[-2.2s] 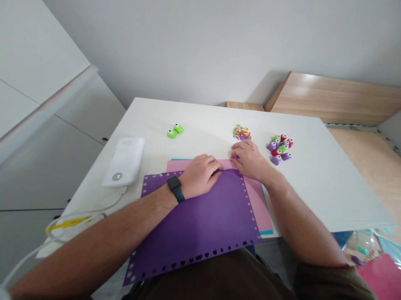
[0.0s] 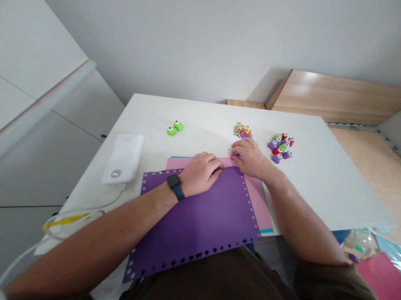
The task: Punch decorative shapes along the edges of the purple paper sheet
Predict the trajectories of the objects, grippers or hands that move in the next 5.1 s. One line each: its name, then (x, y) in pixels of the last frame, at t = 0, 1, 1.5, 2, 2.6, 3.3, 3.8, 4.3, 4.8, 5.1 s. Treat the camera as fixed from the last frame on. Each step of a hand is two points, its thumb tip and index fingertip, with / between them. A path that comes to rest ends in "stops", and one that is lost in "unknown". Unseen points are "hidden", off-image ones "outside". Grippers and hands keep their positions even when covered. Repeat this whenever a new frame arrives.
right hand: (233, 157)/(232, 159) (233, 158)/(230, 158) (230, 158)/(229, 159) (232, 157)/(231, 159) (246, 138)/(244, 139) (251, 137)/(247, 136) (244, 139)/(247, 144) (238, 149)/(236, 149) (232, 157)/(231, 156) (232, 157)/(231, 157)

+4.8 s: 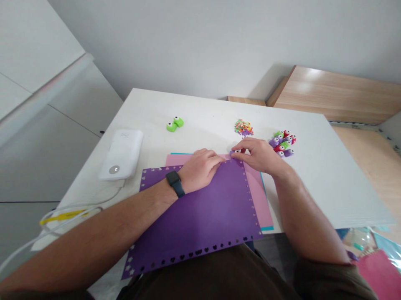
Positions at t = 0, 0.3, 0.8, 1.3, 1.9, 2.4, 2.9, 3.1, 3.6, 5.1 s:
small purple craft punch: (237, 152) (236, 152) (236, 153) (236, 154) (235, 156) (235, 157) stops
left hand: (220, 164)/(226, 163) (220, 164)/(226, 163) (219, 164)/(226, 163) (220, 164)/(226, 163) (220, 164)/(226, 163) (220, 164)/(226, 163) (220, 164)/(226, 162) (220, 164)/(226, 162) (220, 164)/(226, 162) (228, 169)/(235, 158)
right hand: (232, 154)/(231, 153) (232, 154)/(231, 154) (233, 155)/(231, 153) (232, 156)/(231, 154) (237, 157)/(231, 153) (238, 157)/(231, 154) (238, 162)/(232, 160) (238, 161)/(233, 160) (238, 160)/(234, 159) (235, 157)/(244, 163)

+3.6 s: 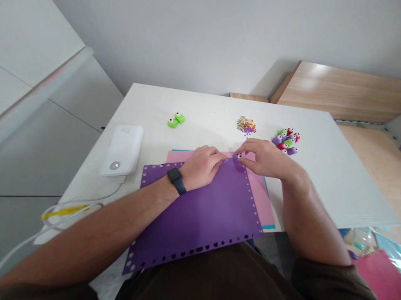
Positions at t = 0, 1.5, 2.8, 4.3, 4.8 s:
left hand: (222, 162)/(228, 160) (230, 167)/(237, 155) stops
right hand: (240, 158)/(236, 156) (238, 154)/(246, 161) stops

